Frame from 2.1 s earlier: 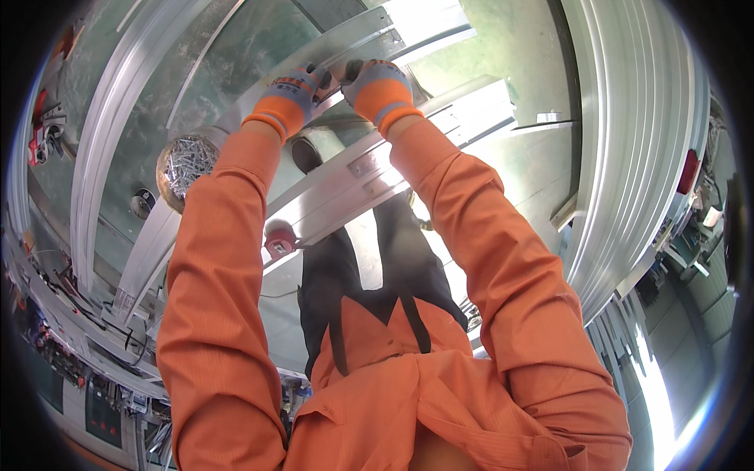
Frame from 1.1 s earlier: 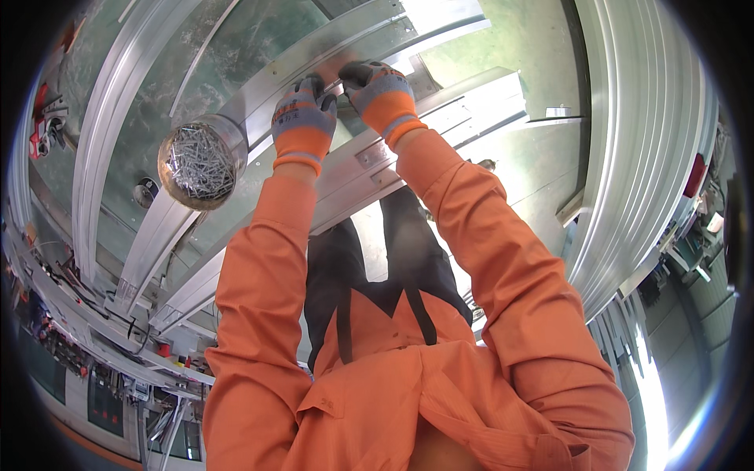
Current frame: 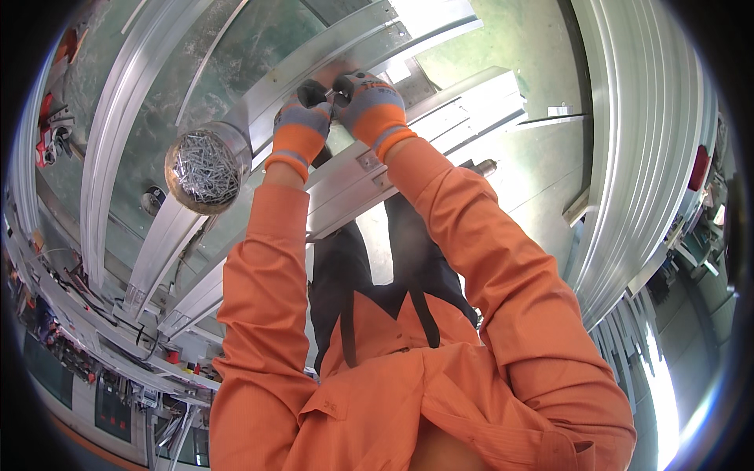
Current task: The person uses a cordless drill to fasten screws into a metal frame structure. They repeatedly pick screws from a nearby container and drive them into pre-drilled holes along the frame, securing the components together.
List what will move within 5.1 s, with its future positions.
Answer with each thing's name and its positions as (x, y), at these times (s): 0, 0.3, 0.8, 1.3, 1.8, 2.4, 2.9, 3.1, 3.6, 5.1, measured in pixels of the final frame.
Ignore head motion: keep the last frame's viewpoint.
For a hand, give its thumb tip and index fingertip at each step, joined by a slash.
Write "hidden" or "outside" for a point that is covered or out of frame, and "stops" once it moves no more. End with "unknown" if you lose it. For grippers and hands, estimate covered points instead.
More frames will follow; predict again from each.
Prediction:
small silver rivet: (330, 94) (324, 91) (327, 62) hidden hidden hidden hidden hidden hidden hidden
left hand: (319, 106)/(312, 101) (305, 101)/(311, 91) (312, 69)/(313, 61) (303, 80)/(284, 72) (286, 92)/(261, 71) (313, 132)/(307, 123) (309, 147)/(305, 147) (309, 141)/(306, 145) (304, 137)/(301, 142) (353, 196)/(335, 182)
right hand: (332, 102)/(339, 91) (330, 93)/(332, 86) (341, 77)/(344, 61) (398, 7)/(394, 1) (386, 10)/(386, 2) (399, 73)/(391, 65) (392, 88)/(384, 76) (389, 84)/(384, 69) (371, 154)/(373, 142) (453, 209)/(483, 186)

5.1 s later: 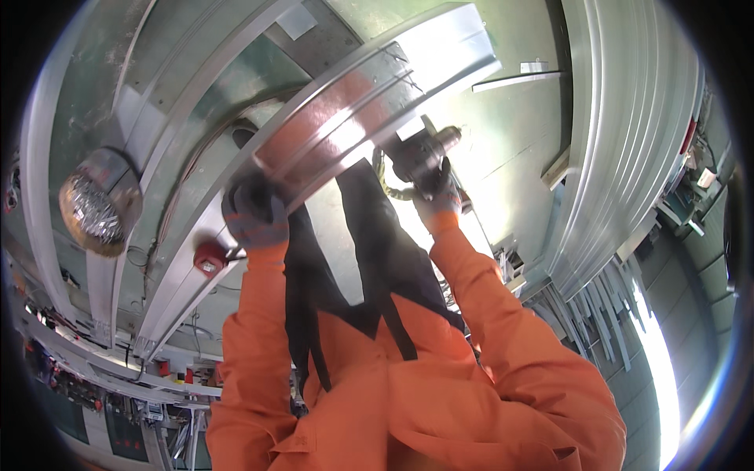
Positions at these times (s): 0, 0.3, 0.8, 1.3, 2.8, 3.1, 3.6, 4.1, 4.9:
cordless drill: (422, 155) (425, 161) (448, 185) (360, 205) (301, 194) (302, 187) (308, 187) (302, 189) (289, 188)
left hand: (274, 196)/(250, 183) (272, 201)/(251, 197) (273, 183)/(254, 173) (281, 166)/(258, 140) (282, 170)/(272, 146) (289, 165)/(276, 142) (284, 164)/(275, 145) (291, 163)/(277, 140) (284, 160)/(269, 132)
right hand: (411, 192)/(448, 160) (414, 187)/(438, 165) (432, 199)/(455, 179) (370, 221)/(354, 199) (333, 213)/(354, 179) (333, 205)/(356, 167) (351, 210)/(365, 173) (340, 203)/(360, 166) (329, 197)/(347, 157)

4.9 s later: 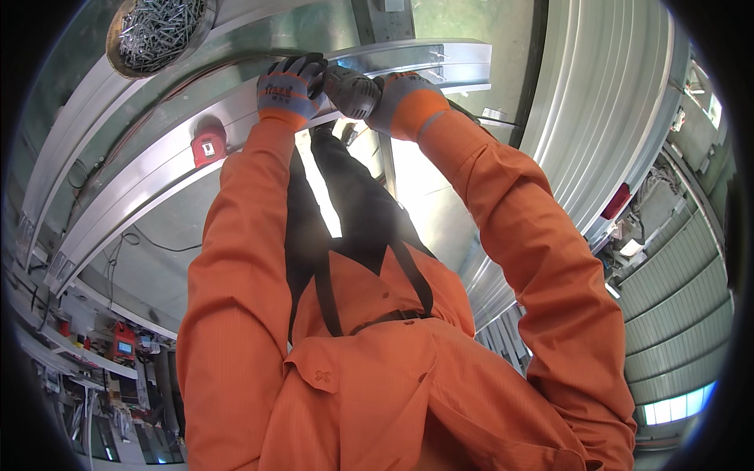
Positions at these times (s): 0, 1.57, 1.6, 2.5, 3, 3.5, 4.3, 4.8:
cordless drill: (352, 93) (367, 96) (370, 100) (399, 142) (400, 149) (425, 127) (410, 121) (417, 123)
left hand: (317, 90)/(319, 63) (323, 88)/(321, 65) (322, 88)/(319, 65) (330, 97)/(321, 83) (333, 90)/(328, 81) (326, 85)/(322, 83) (317, 104)/(306, 89) (318, 105)/(311, 85)
right hand: (375, 114)/(389, 99) (389, 117)/(396, 103) (392, 122)/(399, 107) (385, 169)/(387, 146) (388, 174)/(392, 159) (408, 145)/(398, 136) (398, 137)/(394, 135) (402, 134)/(398, 122)

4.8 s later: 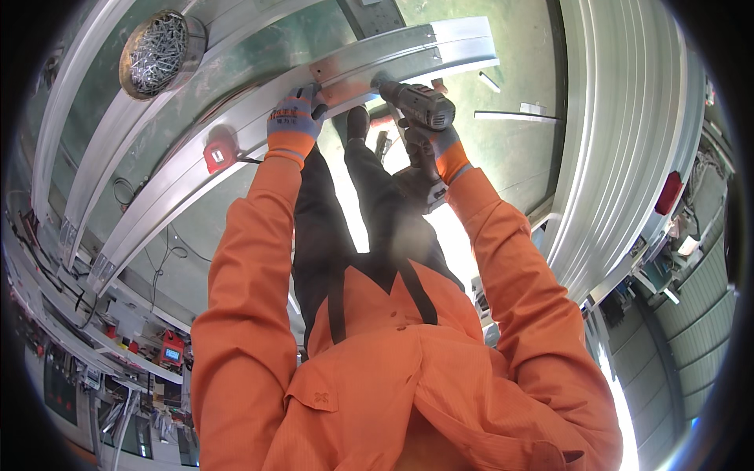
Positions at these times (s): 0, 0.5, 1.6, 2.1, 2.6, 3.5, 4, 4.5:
cordless drill: (423, 111) (424, 117) (385, 114) (351, 125) (361, 125) (351, 125) stops
left hand: (321, 109)/(312, 91) (324, 107)/(314, 87) (331, 108)/(323, 91) (329, 119)/(324, 96) stops
right hand: (408, 124)/(404, 113) (408, 133)/(403, 116) (371, 137)/(370, 127) (359, 149)/(374, 141) (360, 150)/(375, 142) (364, 142)/(376, 136) (355, 144)/(382, 134) (366, 142)/(381, 134)

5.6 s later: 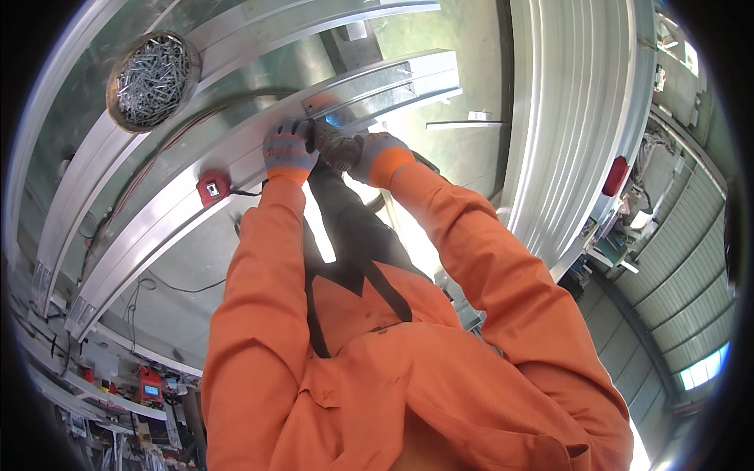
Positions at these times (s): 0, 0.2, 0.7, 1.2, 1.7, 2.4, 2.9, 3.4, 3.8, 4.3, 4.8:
cordless drill: (337, 147) (352, 153) (401, 176) (366, 86) (365, 34) (322, 6) (294, 17) (276, 21) (282, 25) (290, 20) (296, 19)
left hand: (311, 150)/(301, 134) (316, 143)/(308, 127) (292, 126)/(277, 105) (245, 30)/(221, 12) (253, 42)/(224, 26) (257, 29)/(252, 6) (257, 26)/(255, 8) stops
right hand: (350, 161)/(357, 150) (363, 169)/(369, 161) (397, 204)/(400, 196) (359, 122)/(366, 116) (357, 65)/(363, 67) (311, 33)/(310, 29) (302, 33)/(314, 28) (296, 29)/(313, 22) (304, 32)/(320, 22) (307, 26)/(322, 17) (316, 28)/(327, 17)

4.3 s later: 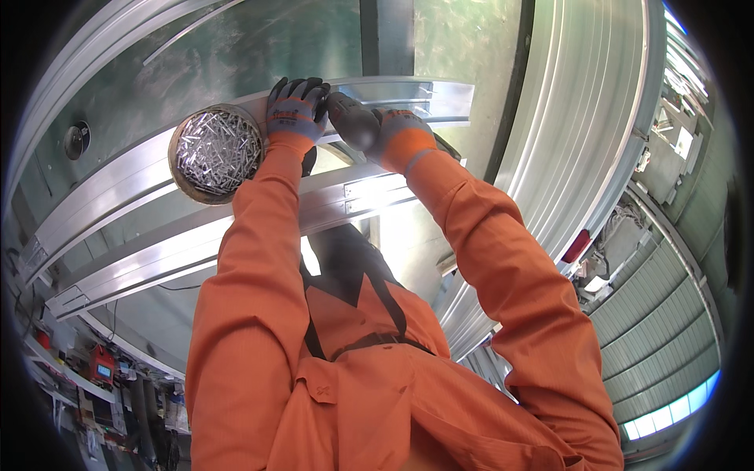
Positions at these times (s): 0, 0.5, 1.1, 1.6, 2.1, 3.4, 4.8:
cordless drill: (355, 122) (357, 119) (356, 116) (379, 120) (400, 173) (349, 137) (351, 137)
left hand: (321, 107)/(324, 88) (323, 106)/(324, 88) (321, 106)/(323, 87) (321, 102)/(323, 84) (317, 114)/(321, 88) (317, 127)/(316, 105) (320, 130)/(316, 110)
right hand: (369, 141)/(379, 127) (373, 140)/(381, 125) (369, 138)/(383, 128) (393, 145)/(394, 135) (387, 196)/(389, 180) (357, 165)/(363, 159) (366, 154)/(372, 148)

